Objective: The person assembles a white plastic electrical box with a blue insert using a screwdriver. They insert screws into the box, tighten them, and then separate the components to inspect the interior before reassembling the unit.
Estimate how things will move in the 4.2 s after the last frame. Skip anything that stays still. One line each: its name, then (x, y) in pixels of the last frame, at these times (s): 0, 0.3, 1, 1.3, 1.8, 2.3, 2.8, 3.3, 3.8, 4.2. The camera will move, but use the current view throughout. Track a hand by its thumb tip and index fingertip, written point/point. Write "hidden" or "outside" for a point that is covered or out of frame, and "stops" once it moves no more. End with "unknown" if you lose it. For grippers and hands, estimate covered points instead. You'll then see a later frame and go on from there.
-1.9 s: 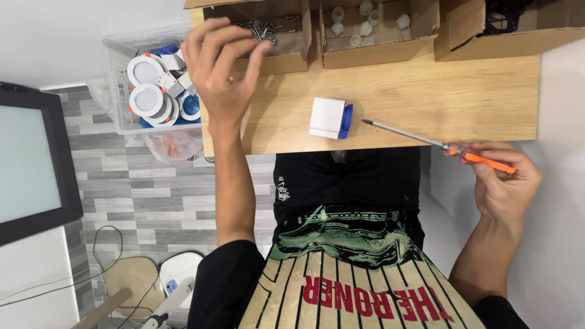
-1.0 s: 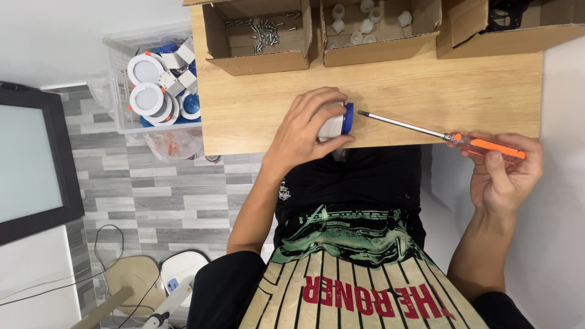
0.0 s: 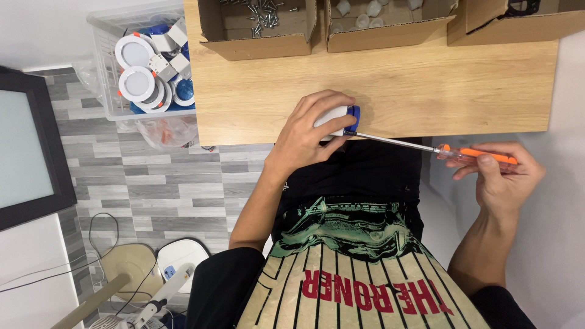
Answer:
right hand: (483, 152)/(478, 149) (464, 160)/(475, 149) (465, 161)/(472, 155) (484, 148)/(464, 140) (467, 160)/(468, 143) (460, 167)/(472, 150) (456, 169)/(474, 150) (456, 164)/(470, 151) (459, 165)/(473, 155) (467, 157)/(474, 150)

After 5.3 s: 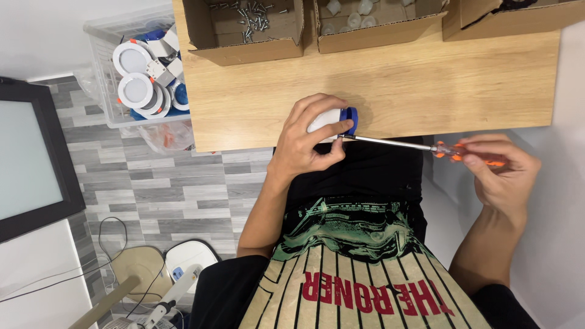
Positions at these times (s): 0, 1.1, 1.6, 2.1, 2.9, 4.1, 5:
orange-handled screwdriver: (434, 149) (439, 147) (449, 150) (456, 138) (465, 135) (429, 145) (429, 143)
small metal screw: (341, 137) (343, 135) (349, 136) (263, 26) hidden hidden hidden
left hand: (340, 133)/(351, 123) (341, 131)/(351, 124) (347, 133)/(348, 133) (270, 28)/(259, 35) (357, 140)/(343, 105) (350, 132)/(352, 115) (348, 129)/(351, 116)
right hand: (463, 155)/(469, 148) (473, 157)/(478, 148) (481, 162)/(492, 160) (489, 153)/(500, 150) (500, 151)/(508, 140) (465, 147)/(459, 143) (458, 154)/(468, 146)

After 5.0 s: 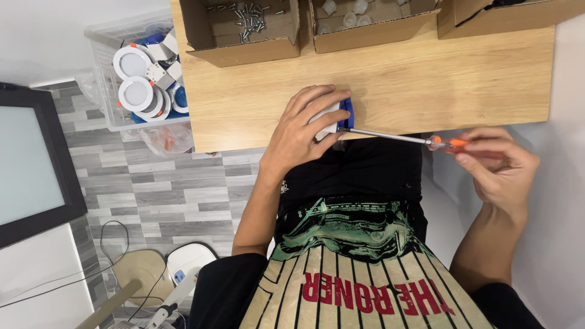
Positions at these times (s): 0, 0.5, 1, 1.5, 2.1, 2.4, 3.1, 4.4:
right hand: (457, 152)/(467, 143) (460, 151)/(466, 143) (453, 155)/(464, 144) (453, 156)/(461, 147) (455, 152)/(464, 146) (468, 139)/(458, 137) (459, 148)/(466, 141) (457, 147)/(462, 138)

